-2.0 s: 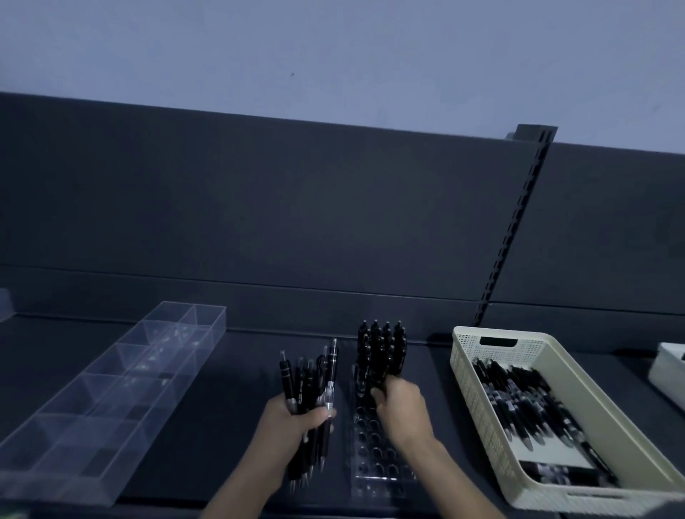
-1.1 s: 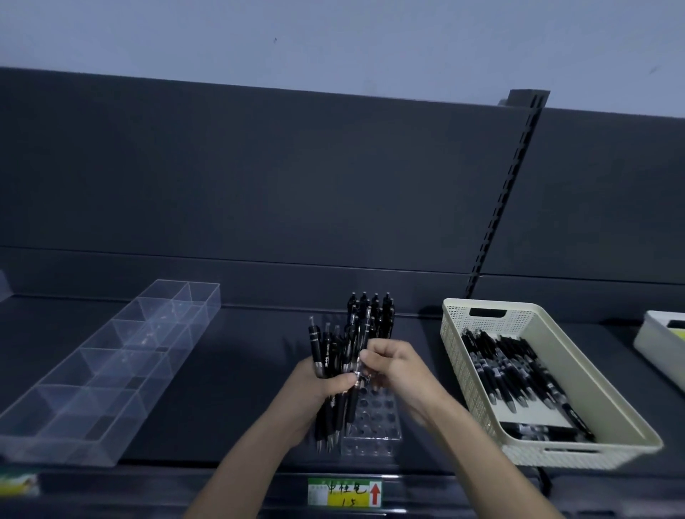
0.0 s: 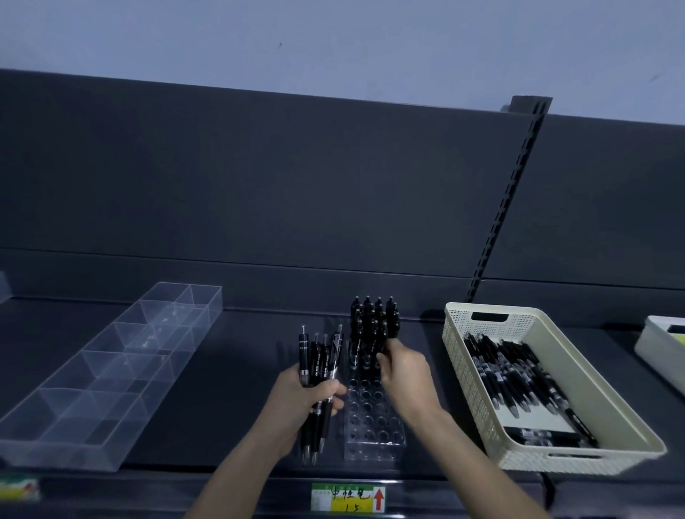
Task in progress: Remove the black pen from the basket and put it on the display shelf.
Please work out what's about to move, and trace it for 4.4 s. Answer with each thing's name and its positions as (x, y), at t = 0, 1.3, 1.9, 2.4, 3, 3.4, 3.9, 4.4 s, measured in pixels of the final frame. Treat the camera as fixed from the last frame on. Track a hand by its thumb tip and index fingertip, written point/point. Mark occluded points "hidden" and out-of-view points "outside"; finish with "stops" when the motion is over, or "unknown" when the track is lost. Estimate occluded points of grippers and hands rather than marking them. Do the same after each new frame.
bunch of black pens: (317, 392) (355, 402) (313, 396) (328, 397) (295, 396) (290, 398) (295, 401) (303, 397)
black pen: hidden (385, 386) (398, 348) (398, 341) hidden hidden hidden hidden
black pen: hidden hidden hidden (348, 368) (384, 341) (366, 342) stops
left hand: (340, 381)/(337, 376) (378, 394)/(380, 390) (328, 390)/(329, 396) (345, 386)/(349, 377) (310, 387)/(307, 390) (306, 388)/(312, 393) (308, 386)/(321, 382) (316, 381)/(328, 376)
right hand: (383, 346)/(383, 353) (380, 375)/(392, 393) (398, 347)/(396, 353) (383, 356)/(379, 357) (379, 333)/(374, 337) (356, 346)/(366, 360) stops

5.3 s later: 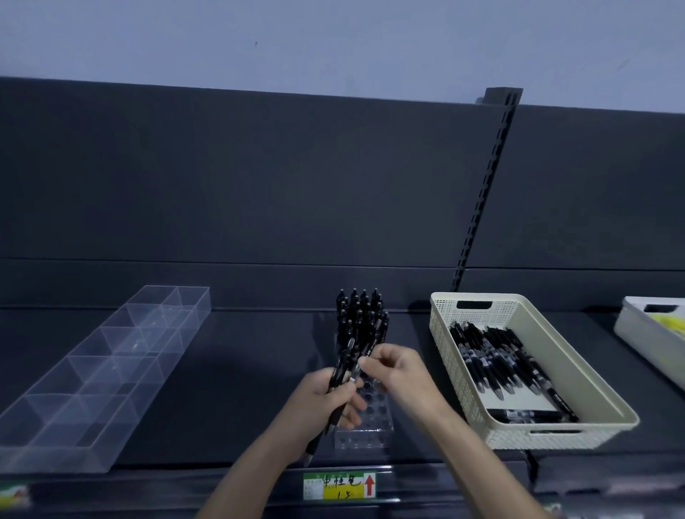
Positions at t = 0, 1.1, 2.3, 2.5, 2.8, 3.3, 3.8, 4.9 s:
bunch of black pens: (335, 398) (346, 371) hidden hidden hidden hidden hidden hidden
bunch of black pens: hidden hidden hidden hidden (522, 359) (483, 355) (476, 359) (546, 344)
left hand: (352, 381)/(365, 386) (345, 385)/(350, 372) (368, 387)/(373, 386) (446, 365)/(449, 347) (521, 343)/(494, 322) (485, 354)/(455, 339) (471, 345)/(468, 339) (568, 343)/(573, 338)
right hand: (357, 360)/(366, 373) (347, 369)/(350, 381) (456, 369)/(454, 363) (548, 372)/(542, 360) (562, 373)/(551, 357) (509, 354)/(507, 347) (509, 363)/(499, 358) (555, 306)/(548, 315)

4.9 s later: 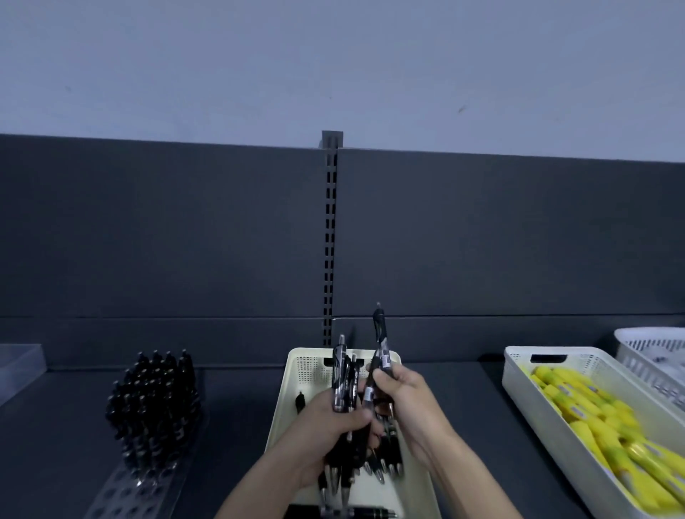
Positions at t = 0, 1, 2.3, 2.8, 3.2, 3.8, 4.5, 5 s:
bunch of black pens: (345, 419) (1, 506) outside outside outside outside outside outside
black pen: (383, 358) (198, 407) hidden hidden hidden hidden hidden hidden
black pen: hidden (49, 452) (41, 470) (127, 432) (133, 436) (130, 447) hidden hidden
left hand: (371, 417)/(376, 411) (42, 486)/(43, 486) (26, 498)/(30, 487) (7, 463)/(18, 475) (8, 490)/(28, 483) (2, 496)/(6, 513) (26, 480)/(46, 484) (19, 487)/(19, 501)
right hand: (372, 369)/(363, 381) (181, 428)/(184, 421) (132, 439)/(132, 439) (113, 448)/(119, 435) (117, 444)/(116, 463) (116, 453)/(115, 471) (123, 414)/(115, 438) (124, 435)/(128, 449)

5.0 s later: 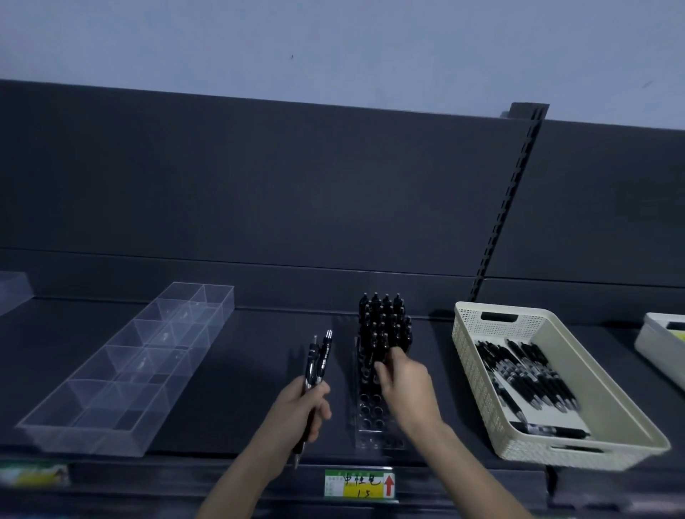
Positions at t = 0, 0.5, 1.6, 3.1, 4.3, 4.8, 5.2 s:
bunch of black pens: (311, 394) (334, 397) (331, 386) hidden hidden hidden hidden
bunch of black pens: hidden hidden hidden hidden (515, 369) (515, 370) (502, 355)
black pen: (320, 369) (349, 374) (398, 359) hidden hidden hidden hidden
left hand: (325, 385)/(328, 394) (350, 392)/(357, 398) (332, 380)/(337, 389) (389, 411)/(388, 394) (494, 362)/(476, 342) (517, 368)/(506, 366) (500, 349)/(500, 351)
right hand: (378, 356)/(385, 366) (379, 363)/(375, 373) (390, 364)/(395, 362) (420, 392)/(429, 370) (539, 382)/(538, 361) (528, 372)/(531, 372) (524, 363)/(541, 367)

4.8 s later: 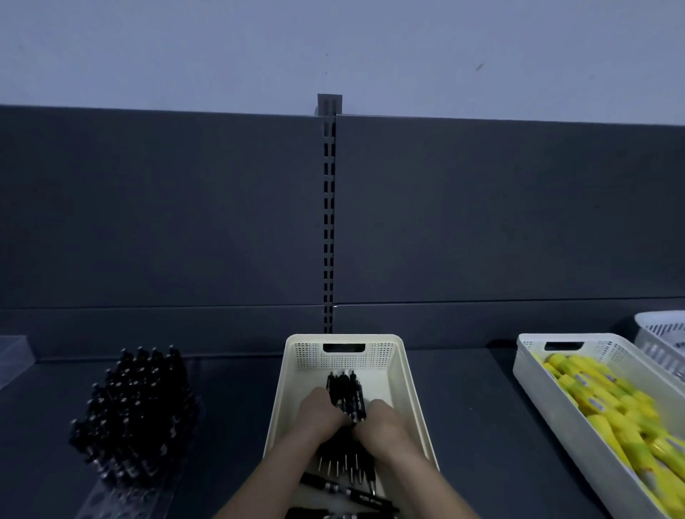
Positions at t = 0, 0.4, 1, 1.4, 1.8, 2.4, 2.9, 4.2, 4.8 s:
bunch of black pens: (346, 423) (326, 406) (302, 415) (308, 412) (314, 430) outside outside outside outside
black pen: hidden hidden hidden (376, 401) (411, 409) (173, 503) (168, 479) hidden hidden
black pen: hidden hidden hidden hidden (400, 436) outside outside outside (97, 454)
left hand: (352, 418)/(340, 416) (330, 396)/(331, 399) (314, 411)/(311, 405) (324, 412)/(321, 410) (338, 405)/(327, 423) outside outside outside outside
right hand: (360, 425)/(356, 428) (354, 415)/(360, 424) (363, 410)/(365, 396) (368, 405)/(364, 410) (377, 395)/(368, 402) (121, 491)/(96, 517) (153, 463)/(147, 494) (54, 479)/(53, 492) (94, 450)/(85, 471)

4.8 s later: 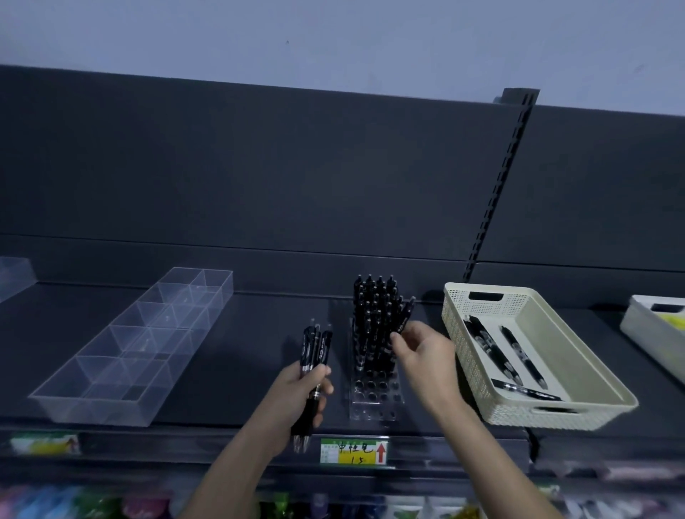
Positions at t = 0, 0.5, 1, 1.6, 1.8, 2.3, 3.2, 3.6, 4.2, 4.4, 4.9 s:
bunch of black pens: (310, 385) (320, 385) (333, 377) (323, 385) (327, 387) (332, 386) hidden hidden hidden hidden hidden
black pen: (397, 332) (378, 345) hidden hidden hidden hidden hidden hidden hidden hidden hidden
black pen: hidden hidden (390, 363) (390, 347) (390, 347) hidden hidden hidden hidden hidden hidden
black pen: hidden hidden hidden hidden hidden (346, 362) (404, 348) (405, 344) hidden hidden hidden
black pen: hidden hidden hidden hidden hidden hidden (329, 369) (339, 370) (408, 336) (385, 344) (369, 363)
left hand: (325, 368)/(330, 375) (333, 377)/(341, 377) (351, 369)/(360, 377) (333, 380)/(345, 381) (341, 382)/(351, 382) (345, 382)/(357, 373) (327, 379)/(333, 377) (336, 378)/(347, 366) (347, 379)/(350, 358) (359, 393)/(359, 369) (356, 392)/(361, 372)
right hand: (392, 330)/(393, 341) (374, 352)/(379, 363) (388, 344)/(394, 365) (387, 341)/(388, 350) (387, 340)/(388, 352) (390, 355)/(390, 352) (398, 345)/(408, 352) (396, 360)/(405, 356) (396, 334)/(407, 350) (369, 336)/(379, 346) (357, 362)/(372, 364)

